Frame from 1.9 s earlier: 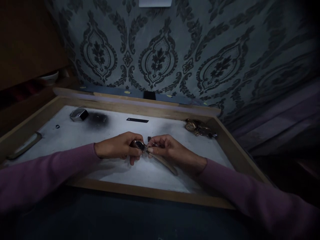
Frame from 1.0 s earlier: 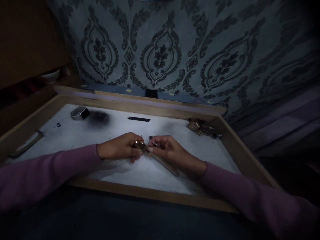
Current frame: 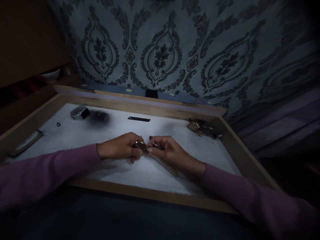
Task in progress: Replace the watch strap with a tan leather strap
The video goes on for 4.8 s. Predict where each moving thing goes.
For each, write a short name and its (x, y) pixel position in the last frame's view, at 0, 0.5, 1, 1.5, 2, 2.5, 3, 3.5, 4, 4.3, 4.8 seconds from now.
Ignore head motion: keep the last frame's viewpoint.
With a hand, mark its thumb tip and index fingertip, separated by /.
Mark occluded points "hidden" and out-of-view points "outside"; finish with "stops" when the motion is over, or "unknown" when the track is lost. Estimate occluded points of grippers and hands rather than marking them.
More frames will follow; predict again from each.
left hand: (144, 155)/(141, 155) (144, 156)/(142, 156) (143, 156)/(142, 156) (145, 155)/(142, 154) (145, 155)/(143, 153) (145, 154)/(143, 153) (145, 154)/(143, 153) (145, 153)/(143, 153) (146, 153)/(144, 153) (148, 151)/(143, 150) (149, 150)/(146, 150)
right hand: (145, 150)/(148, 152) (145, 150)/(148, 153) (144, 152)/(149, 154) (145, 149)/(150, 151) (145, 148)/(150, 150) (146, 147)/(150, 150) (146, 148)/(151, 150) (145, 150)/(150, 151) (147, 146)/(150, 148) (147, 144)/(150, 148) (148, 143)/(150, 147)

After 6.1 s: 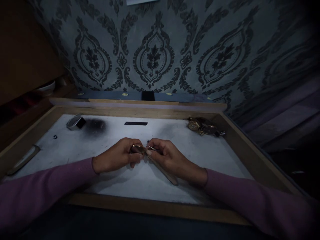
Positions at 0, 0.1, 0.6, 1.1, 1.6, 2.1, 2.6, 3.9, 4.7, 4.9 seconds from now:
left hand: (145, 159)/(142, 158) (144, 159)/(142, 158) (143, 159)/(141, 158) (144, 157)/(141, 157) (148, 152)/(143, 152) (148, 151)/(144, 150) (149, 151)/(144, 151) (145, 154)/(143, 155) stops
right hand: (146, 151)/(147, 155) (145, 151)/(147, 155) (145, 152)/(148, 157) (143, 152)/(149, 156) (144, 145)/(148, 150) (144, 144)/(148, 148) (144, 145)/(148, 149) (147, 150)/(151, 156) (148, 148)/(150, 154) (148, 147)/(150, 153)

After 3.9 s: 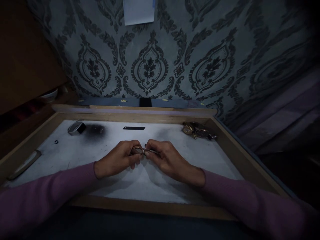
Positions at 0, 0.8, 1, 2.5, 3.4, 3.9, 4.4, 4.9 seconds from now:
right hand: (145, 152)/(149, 158) (146, 151)/(148, 156) (146, 150)/(147, 155) (144, 152)/(149, 159) (145, 152)/(143, 145) (145, 153)/(146, 149) (148, 143)/(148, 145) (148, 143)/(146, 138)

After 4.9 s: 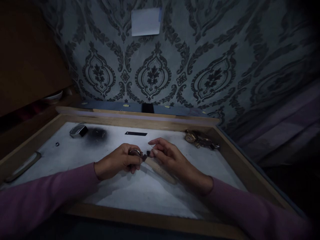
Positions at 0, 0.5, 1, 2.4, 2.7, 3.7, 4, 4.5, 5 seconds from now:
thin metal spring bar tool: (152, 153) (152, 150) (148, 152) (146, 152) stops
right hand: (151, 150)/(148, 145) (148, 152)/(149, 151) (147, 153)/(149, 155) (144, 155)/(143, 161) (144, 155)/(144, 160) (146, 154)/(139, 153) stops

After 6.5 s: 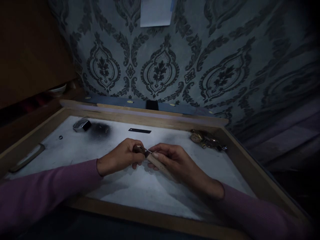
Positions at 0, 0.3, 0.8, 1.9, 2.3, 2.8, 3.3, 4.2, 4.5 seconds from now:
tan leather strap: (163, 168) (158, 164) (156, 163) stops
left hand: (144, 159)/(144, 159) (143, 160)/(144, 159) (147, 161)/(145, 160) (152, 158)/(146, 161) stops
right hand: (151, 153)/(145, 155) (150, 155)/(143, 156) (152, 156)/(143, 155) (152, 156)/(154, 165) (152, 157)/(154, 166) (152, 157)/(153, 165) stops

